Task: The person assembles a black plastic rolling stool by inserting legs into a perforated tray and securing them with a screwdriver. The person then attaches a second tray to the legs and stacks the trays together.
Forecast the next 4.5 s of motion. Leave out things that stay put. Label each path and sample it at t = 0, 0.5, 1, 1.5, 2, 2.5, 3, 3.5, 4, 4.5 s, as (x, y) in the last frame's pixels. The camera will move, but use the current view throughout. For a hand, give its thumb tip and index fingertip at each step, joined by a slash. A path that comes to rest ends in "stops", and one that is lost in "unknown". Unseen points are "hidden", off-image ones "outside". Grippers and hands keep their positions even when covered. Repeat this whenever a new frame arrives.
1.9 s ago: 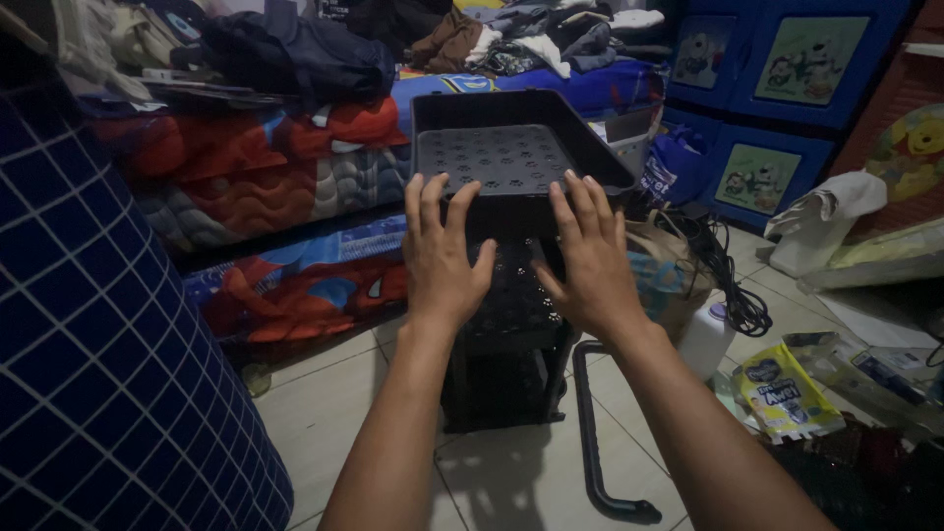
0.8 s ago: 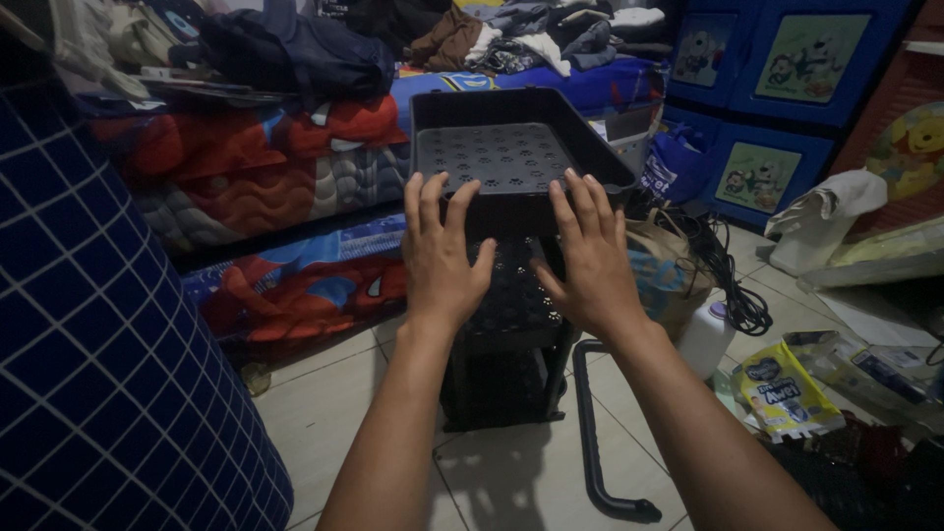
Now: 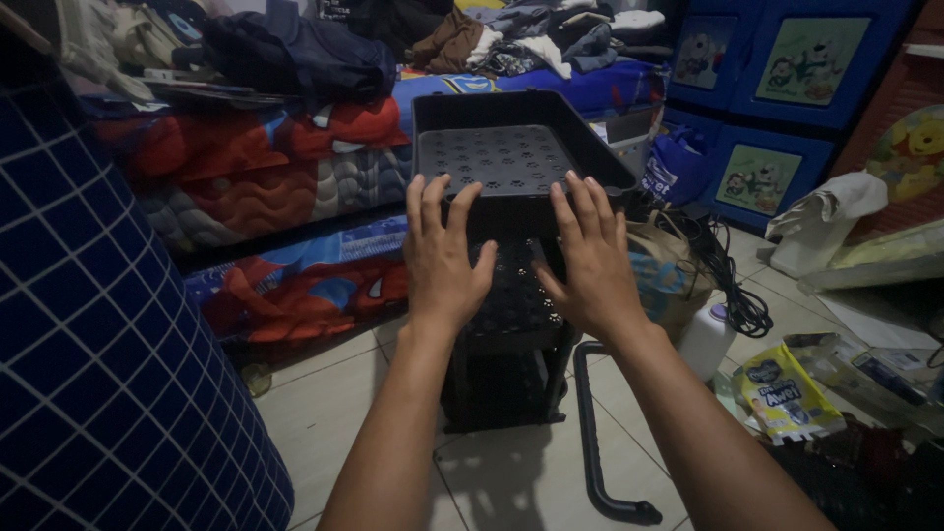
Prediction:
black perforated plastic tray: (510, 159) (509, 160) (514, 160) (490, 161) (490, 162) (491, 161) (514, 154) (516, 157) (510, 156) (508, 157)
black plastic rolling cart: (507, 333) (505, 331) (513, 329) (487, 340) (483, 344) (493, 336) (494, 324) (486, 329) stops
black plastic leg pole: hidden hidden (544, 295) (544, 295) (544, 295) (544, 295) (566, 265) (528, 282) stops
black plastic leg pole: hidden hidden (455, 257) (411, 261) (398, 264) (426, 265) (411, 246) stops
left hand: (492, 249)/(475, 188) (491, 248)/(473, 185) (496, 245)/(429, 217) (464, 251)/(407, 221) (466, 241)/(405, 206) (478, 267)/(436, 252) (598, 252)/(555, 235) (554, 271)/(520, 251) (555, 276)/(521, 261) (546, 275)/(517, 263)
right hand: (532, 269)/(556, 187) (537, 259)/(558, 185) (545, 258)/(543, 181) (482, 241)/(459, 176) (459, 239)/(426, 173) (570, 265)/(584, 170) (599, 230)/(577, 168) (561, 268)/(524, 193) (560, 268)/(520, 193) (548, 271)/(509, 192)

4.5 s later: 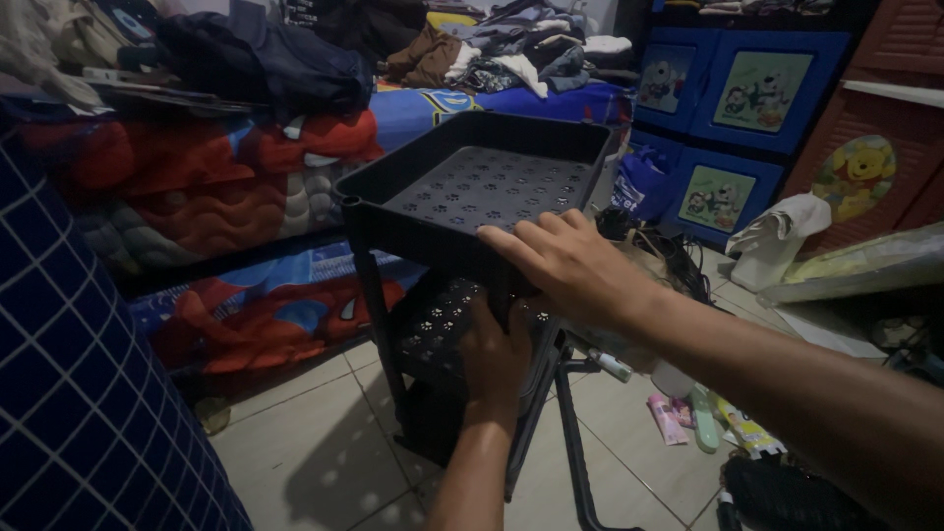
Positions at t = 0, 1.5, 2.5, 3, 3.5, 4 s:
black perforated plastic tray: (481, 189) (506, 187) (484, 193) (509, 196) (498, 193) (538, 187)
black plastic rolling cart: (457, 361) (477, 363) (501, 375) (521, 381) (492, 368) (511, 376)
black plastic leg pole: (501, 307) (535, 317) (351, 296) (381, 268) (381, 268) hidden
left hand: (520, 304)/(490, 291) (562, 303)/(554, 305) (373, 272)/(337, 267) (479, 330)/(440, 304) (620, 295)/(582, 292) (500, 259)/(495, 268)
right hand: (522, 302)/(482, 223) (544, 278)/(531, 226) (617, 240)/(638, 199) (565, 246)/(588, 222) (593, 252)/(584, 188) (506, 255)/(463, 164)

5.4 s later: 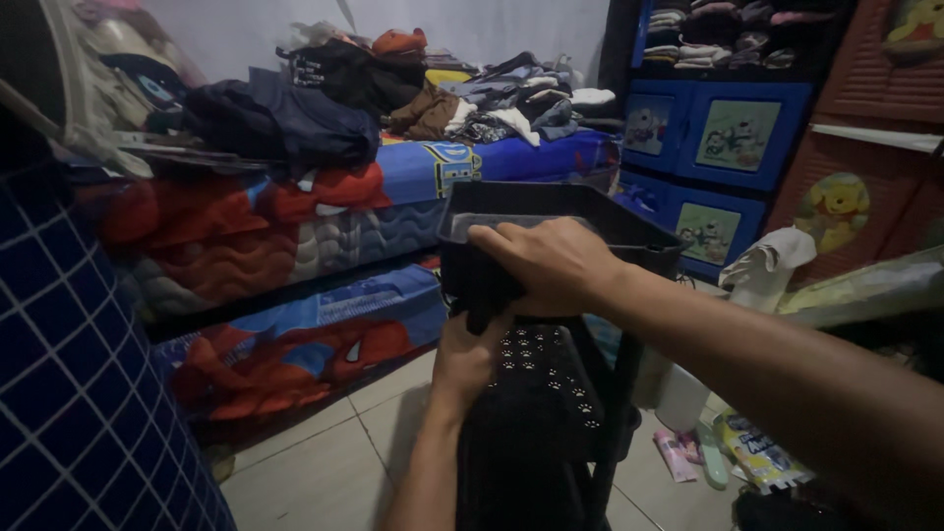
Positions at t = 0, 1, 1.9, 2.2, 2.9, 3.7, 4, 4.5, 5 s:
black perforated plastic tray: (561, 229) (561, 233) (482, 241) (483, 250) (484, 237) (481, 235) (485, 238) (498, 238) (511, 241)
black plastic rolling cart: (538, 413) (538, 410) (478, 407) (458, 428) (463, 422) (461, 422) (467, 422) (469, 418) (500, 417)
left hand: (504, 310)/(507, 316) (494, 302)/(491, 307) (388, 278)/(358, 282) (562, 361)/(514, 335) (523, 317)/(525, 328) (522, 325)/(521, 329) (539, 334)/(541, 348) (575, 328)/(537, 329) (439, 290)/(430, 288)
right hand: (508, 309)/(476, 231) (512, 297)/(476, 218) (593, 335)/(532, 221) (544, 324)/(527, 245) (526, 325)/(508, 239) (532, 305)/(509, 227) (538, 300)/(510, 223) (588, 303)/(550, 223) (486, 300)/(448, 211)

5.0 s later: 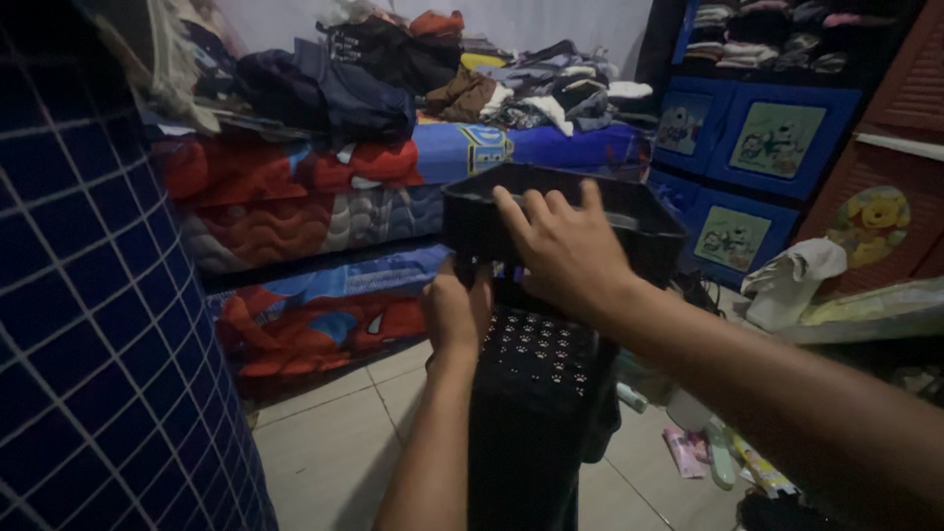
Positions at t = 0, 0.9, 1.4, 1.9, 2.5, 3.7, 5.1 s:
black perforated plastic tray: (561, 221) (588, 206) (552, 229) (575, 228) (530, 230) (531, 238) (488, 263)
black plastic rolling cart: (534, 391) (552, 407) (527, 398) (553, 406) (541, 373) (560, 385) (514, 406)
black plastic leg pole: hidden hidden (434, 282) (434, 282) (434, 282) (504, 341) (532, 383)
black plastic leg pole: hidden hidden (499, 276) (499, 276) (499, 276) (499, 276) (428, 320)
left hand: (482, 265)/(471, 263) (510, 275)/(510, 298) (688, 361)/(625, 312) (512, 396)/(486, 356) (599, 374)/(573, 366) (485, 315)/(497, 305) (439, 291)/(423, 283)
right hand: (529, 277)/(501, 186) (555, 252)/(537, 169) (661, 283)/(645, 222) (582, 249)/(584, 188) (648, 264)/(637, 225) (516, 302)/(533, 284) (536, 308)/(537, 279)

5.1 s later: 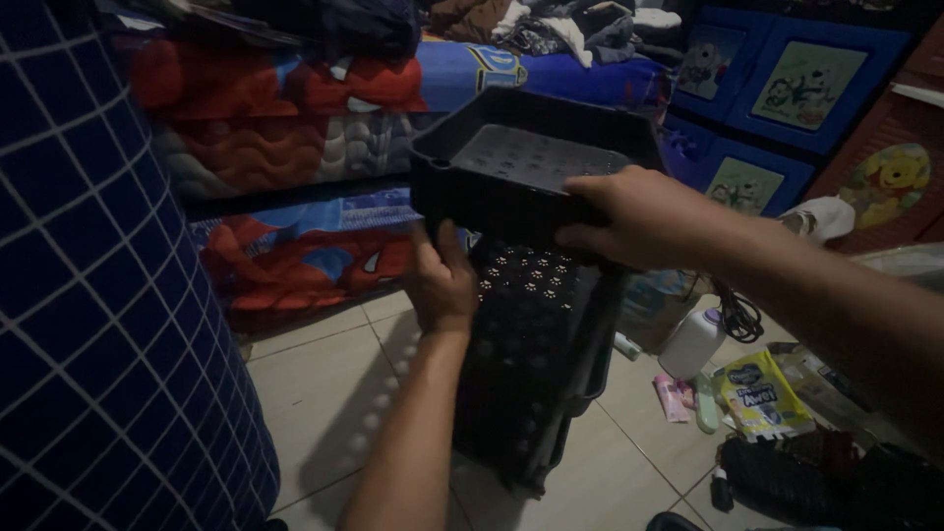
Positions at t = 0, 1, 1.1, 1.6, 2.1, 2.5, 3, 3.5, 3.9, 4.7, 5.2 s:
black perforated plastic tray: (531, 170) (776, 147) (768, 149) (667, 289) (611, 370) (652, 399) stops
black plastic rolling cart: (528, 347) (505, 331) (489, 336) (459, 339) (474, 323) (489, 318) (498, 322) (496, 315) (501, 309) (516, 304) (516, 306)
black plastic leg pole: (597, 317) (597, 317) (597, 317) (597, 317) (597, 317) (597, 317) (533, 318) (595, 290) (596, 287) (635, 394) (625, 389)
black plastic leg pole: (437, 251) (369, 246) (344, 248) (268, 256) (334, 261) (365, 260) (373, 270) (426, 292) (432, 283) (451, 281) (458, 294)
left hand: (450, 220)/(431, 211) (391, 227)/(394, 260) (364, 226)/(367, 267) (285, 226)/(279, 259) (378, 262)/(336, 279) (399, 288)/(380, 296) (405, 285)/(395, 309) (442, 292)/(432, 296) (448, 288)/(443, 300) (461, 290)/(455, 300) (471, 298)/(467, 316)
right hand: (562, 242)/(562, 210) (820, 286)/(803, 256) (822, 298)/(804, 264) (717, 398)/(702, 379) (635, 466)/(623, 443) (576, 347)/(588, 318) (484, 351)/(496, 360) (550, 301)/(559, 325) (542, 306)/(559, 337) (622, 390)/(620, 397) (507, 338)/(514, 303)

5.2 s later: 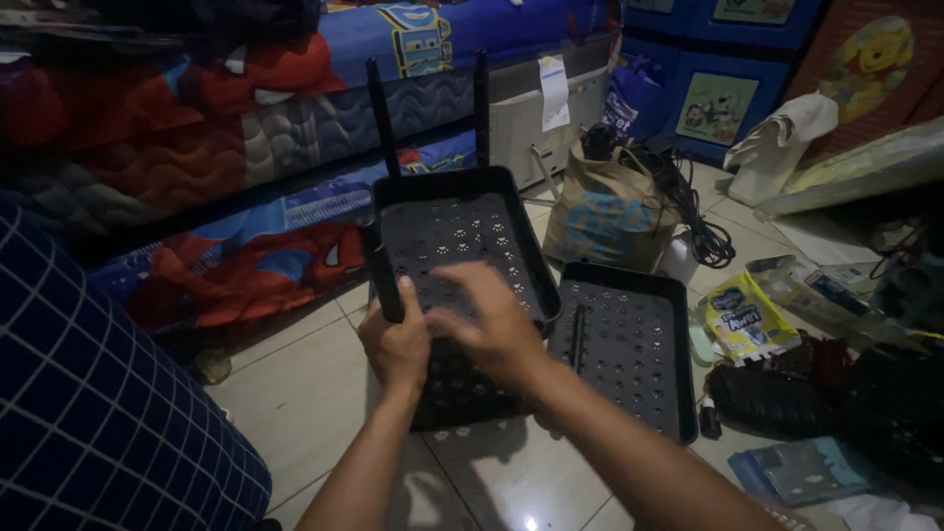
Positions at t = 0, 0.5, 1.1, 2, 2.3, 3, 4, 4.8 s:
black plastic rolling cart: (460, 280) (456, 281) (451, 279) (415, 300) (415, 299) (391, 291) (382, 293) (396, 310)
black plastic leg pole: (385, 285) (369, 275) (516, 286) (601, 359) stops
small thin screwdriver: hidden hidden hidden (496, 390) (496, 390) (518, 364) (530, 386) (661, 345)
left hand: (407, 282)/(409, 301) (393, 276)/(392, 288) (502, 229)/(507, 232) (488, 337)/(447, 314) (447, 339)/(469, 308) (470, 298)/(451, 281) (410, 278)/(394, 304) (448, 227)/(446, 256)
right hand: (443, 323)/(449, 283) (452, 344)/(469, 331) (525, 293)/(525, 261) (583, 419)/(588, 406) (565, 372)/(566, 365) (527, 391)/(522, 381) (542, 401)/(530, 397) (654, 347)/(659, 335)

